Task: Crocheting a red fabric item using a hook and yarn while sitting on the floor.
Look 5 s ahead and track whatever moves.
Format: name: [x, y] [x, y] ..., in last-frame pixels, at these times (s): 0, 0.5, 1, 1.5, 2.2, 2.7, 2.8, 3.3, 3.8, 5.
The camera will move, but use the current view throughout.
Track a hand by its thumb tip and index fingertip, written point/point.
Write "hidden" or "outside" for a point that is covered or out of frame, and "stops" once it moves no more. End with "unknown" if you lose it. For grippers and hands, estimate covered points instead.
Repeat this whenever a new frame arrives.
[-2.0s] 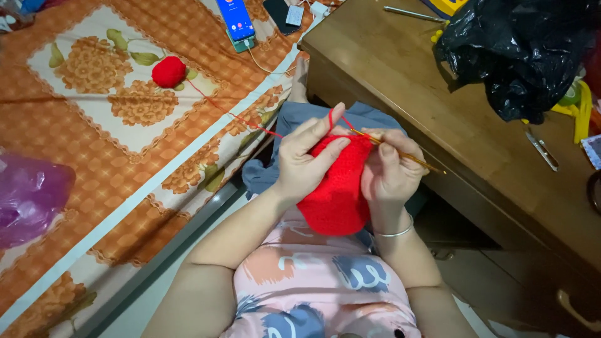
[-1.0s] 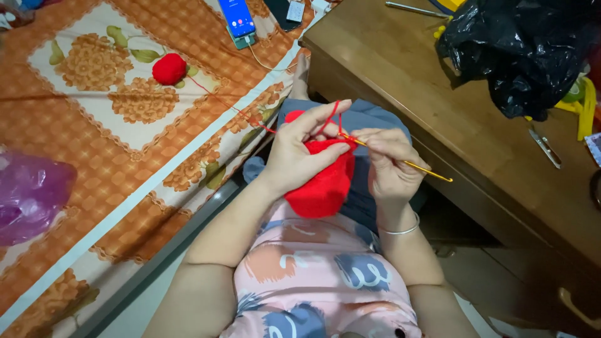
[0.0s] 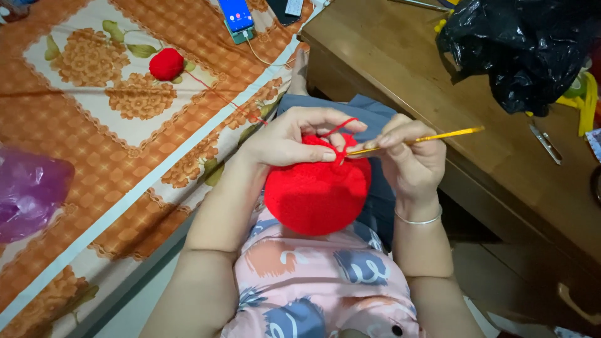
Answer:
red crocheted piece: [316, 191] [323, 186] [327, 191] [330, 192] [327, 194] [321, 190] [322, 190] [323, 192] [324, 191] [328, 197]
gold crochet hook: [413, 142] [397, 141] [398, 150] [402, 143] [404, 148] [402, 145] [404, 143] [411, 139] [416, 148] [386, 184]
left hand: [333, 156]/[357, 123] [354, 150]/[366, 111] [362, 152]/[373, 114] [350, 162]/[367, 121] [347, 159]/[361, 111] [345, 154]/[356, 109] [345, 155]/[355, 107] [347, 155]/[356, 103] [348, 152]/[357, 101] [352, 150]/[351, 97]
right hand: [394, 140]/[384, 143] [382, 140]/[380, 135] [371, 147]/[369, 143] [381, 143]/[375, 141] [383, 150]/[372, 147] [381, 145]/[371, 140] [388, 144]/[379, 140] [398, 137]/[389, 133] [392, 141]/[383, 141] [358, 168]/[369, 161]

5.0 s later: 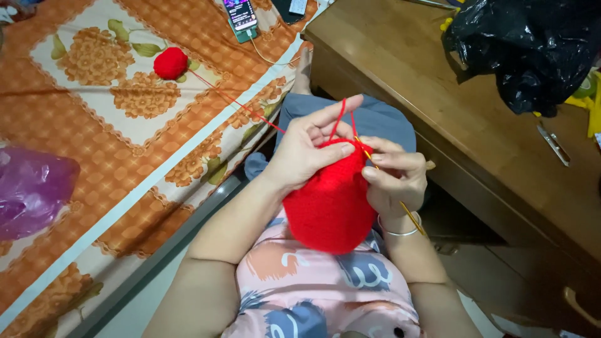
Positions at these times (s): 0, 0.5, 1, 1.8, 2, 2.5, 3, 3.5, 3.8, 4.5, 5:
red crocheted piece: [331, 199] [327, 194] [340, 190] [333, 187] [326, 184] [317, 191] [334, 189] [322, 194] [323, 193] [331, 194] [329, 194]
gold crochet hook: [390, 186] [417, 171] [406, 165] [397, 158] [406, 161] [414, 165] [400, 176] [416, 170] [418, 166] [403, 143] [411, 138]
left hand: [355, 151]/[355, 99] [351, 146]/[359, 102] [364, 143]/[367, 108] [360, 144]/[357, 97] [354, 146]/[355, 98] [341, 154]/[360, 113] [365, 163]/[368, 120] [344, 153]/[359, 112] [337, 151]/[355, 118] [363, 152]/[371, 114] [348, 153]/[363, 113]
right hand: [361, 170]/[373, 163] [404, 162]/[395, 157] [378, 144]/[382, 144] [369, 145]/[370, 142] [373, 148]/[374, 147] [377, 153]/[374, 155] [368, 158]/[370, 163] [386, 157]/[379, 157] [400, 155]/[383, 155] [390, 139]/[382, 132] [402, 134]/[398, 128]

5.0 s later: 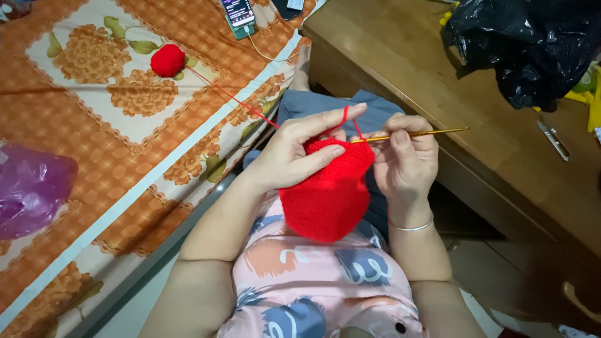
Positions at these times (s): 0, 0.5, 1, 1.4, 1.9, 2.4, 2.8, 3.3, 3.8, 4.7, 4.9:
red crocheted piece: [326, 192] [324, 192] [333, 182] [335, 196] [319, 184] [337, 185] [335, 186] [315, 186] [309, 190] [327, 188] [329, 192]
gold crochet hook: [408, 135] [423, 142] [411, 167] [385, 176] [411, 177] [405, 155] [387, 132] [405, 157] [414, 156] [406, 143] [407, 139]
left hand: [344, 151]/[359, 110] [345, 146]/[358, 104] [348, 149]/[363, 116] [355, 146]/[353, 100] [339, 139]/[348, 104] [353, 139]/[358, 115] [351, 142]/[345, 108] [348, 147]/[347, 97] [334, 157]/[353, 119] [364, 156]/[366, 113] [354, 159]/[365, 112]
right hand: [399, 132]/[395, 126] [406, 134]/[400, 128] [372, 141]/[370, 147] [367, 151]/[359, 156] [389, 166]/[381, 158] [385, 140]/[385, 136] [390, 134]/[391, 125] [376, 148]/[376, 148] [392, 150]/[383, 148] [386, 137]/[383, 130] [395, 136]/[394, 129]

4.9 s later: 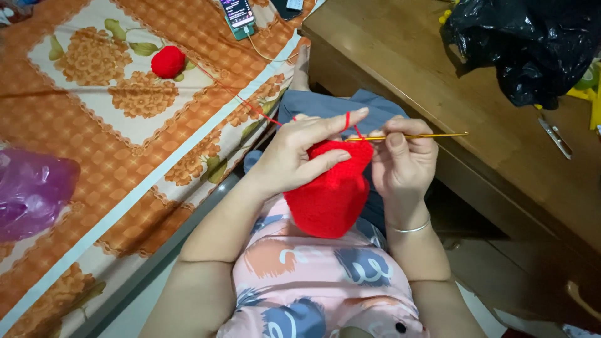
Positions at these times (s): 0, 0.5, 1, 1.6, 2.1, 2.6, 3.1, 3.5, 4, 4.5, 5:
red crocheted piece: [328, 192] [321, 192] [322, 191] [337, 197] [324, 195] [334, 190] [334, 189] [345, 185] [323, 187] [317, 187] [316, 191]
gold crochet hook: [406, 137] [411, 142] [422, 145] [386, 177] [405, 177] [409, 154] [402, 155] [397, 141] [397, 159] [409, 164] [418, 161]
left hand: [352, 158]/[362, 111] [346, 153]/[355, 109] [344, 147]/[353, 103] [354, 147]/[341, 94] [342, 140]/[342, 95] [357, 145]/[360, 113] [351, 141]/[354, 105] [355, 144]/[352, 112] [354, 148]/[352, 97] [336, 154]/[352, 106] [334, 165]/[362, 123]
right hand: [394, 134]/[393, 127] [401, 136]/[395, 130] [402, 136]/[400, 132] [370, 155]/[360, 156] [388, 162]/[382, 161] [394, 149]/[392, 144] [383, 145]/[386, 142] [390, 137]/[393, 128] [369, 151]/[371, 151] [384, 152]/[376, 151] [404, 156]/[392, 153]

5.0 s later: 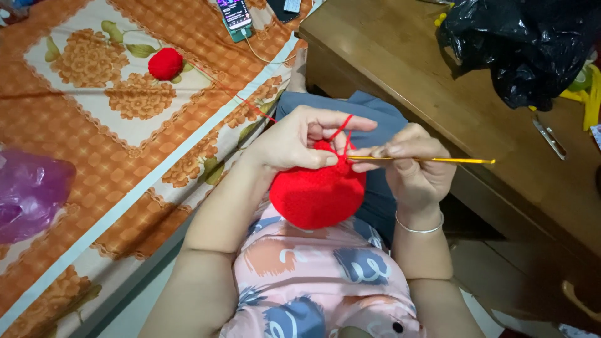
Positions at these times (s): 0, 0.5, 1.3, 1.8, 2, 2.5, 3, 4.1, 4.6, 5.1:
red crocheted piece: [317, 190] [327, 184] [324, 190] [323, 189] [322, 189] [323, 188] [339, 193] [343, 182] [335, 188] [314, 189]
gold crochet hook: [420, 160] [398, 144] [406, 136] [413, 141] [412, 138] [422, 149] [383, 177] [402, 149] [402, 152] [408, 156]
left hand: [335, 163]/[364, 121] [360, 149]/[369, 103] [349, 159]/[360, 107] [349, 150]/[356, 87] [347, 145]/[354, 84] [342, 145]/[349, 88] [353, 143]/[334, 85] [358, 136]/[367, 113] [358, 150]/[356, 100] [336, 150]/[349, 105]
right hand: [406, 155]/[395, 152] [388, 144]/[388, 139] [404, 134]/[398, 125] [412, 137]/[406, 129] [410, 134]/[405, 128] [407, 140]/[402, 136] [365, 154]/[360, 156] [387, 138]/[387, 133] [385, 146]/[386, 143] [385, 146]/[382, 146]

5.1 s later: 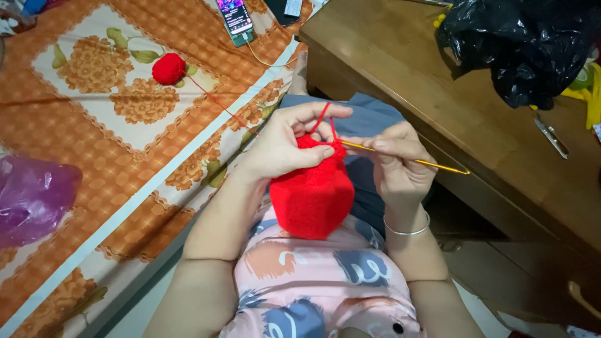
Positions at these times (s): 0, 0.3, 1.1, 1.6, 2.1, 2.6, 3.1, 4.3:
red crocheted piece: [312, 191] [310, 191] [321, 189] [331, 198] [318, 196] [317, 197] [321, 191] [320, 193]
gold crochet hook: [405, 157] [403, 159] [396, 148] [403, 140] [408, 144] [420, 148] [420, 163] [412, 172]
left hand: [333, 152]/[345, 108] [326, 161]/[347, 126] [353, 159]/[371, 119] [345, 169]/[355, 114] [341, 161]/[353, 105] [342, 160]/[353, 106] [340, 152]/[355, 109] [337, 149]/[344, 95]
right hand: [382, 148]/[378, 147] [384, 149]/[377, 151] [386, 147]/[383, 141] [397, 138]/[396, 131] [406, 140]/[397, 132] [414, 143]/[406, 137] [401, 145]/[396, 147] [406, 165]/[391, 162]

